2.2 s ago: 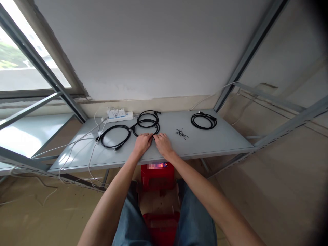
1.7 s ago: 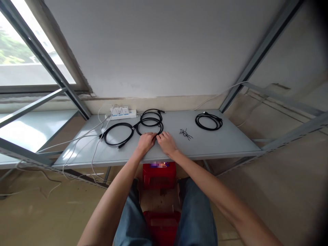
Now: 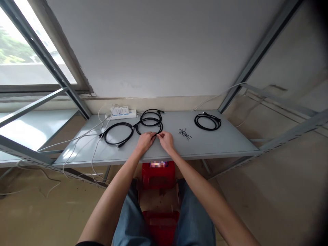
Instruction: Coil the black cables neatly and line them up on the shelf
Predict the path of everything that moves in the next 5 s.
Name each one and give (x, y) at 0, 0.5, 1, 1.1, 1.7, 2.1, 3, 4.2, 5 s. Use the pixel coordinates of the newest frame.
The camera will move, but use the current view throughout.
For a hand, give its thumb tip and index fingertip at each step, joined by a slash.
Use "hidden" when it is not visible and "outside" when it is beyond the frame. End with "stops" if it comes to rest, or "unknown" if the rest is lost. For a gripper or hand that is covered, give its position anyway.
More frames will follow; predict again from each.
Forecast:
coiled black cable: (150, 127) (151, 129) (152, 139) (149, 142) (140, 136) (136, 138) (149, 133) stops
black twist tie: hidden hidden hidden hidden hidden hidden (187, 135) (165, 137) (153, 138)
left hand: (155, 137)/(156, 136) (154, 139)/(153, 140) (150, 147)/(147, 150) (144, 145)/(141, 149) (139, 132)/(144, 129) (149, 143)/(146, 144) (157, 143)/(151, 145) (156, 142)/(152, 143) (155, 142)/(151, 141)
right hand: (157, 134)/(157, 137) (167, 129)/(164, 131) (172, 137)/(169, 130) (168, 137)/(163, 135) (159, 142)/(152, 137) (171, 135)/(167, 128) (190, 134)/(189, 136) (171, 137)/(171, 140) (160, 139)/(153, 138)

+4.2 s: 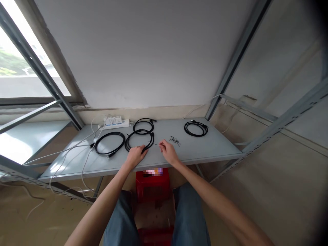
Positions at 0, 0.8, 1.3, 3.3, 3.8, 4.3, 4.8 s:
black twist tie: (156, 144) (146, 147) (147, 146) hidden hidden hidden hidden
left hand: (148, 150)/(145, 151) (147, 150)/(144, 150) (145, 149)/(146, 148) (144, 150)/(146, 149) (144, 150)/(146, 149) (143, 150)/(146, 145) (145, 150)/(145, 149)
right hand: (161, 144)/(161, 147) (152, 147)/(145, 146) (151, 145)/(147, 144) unknown

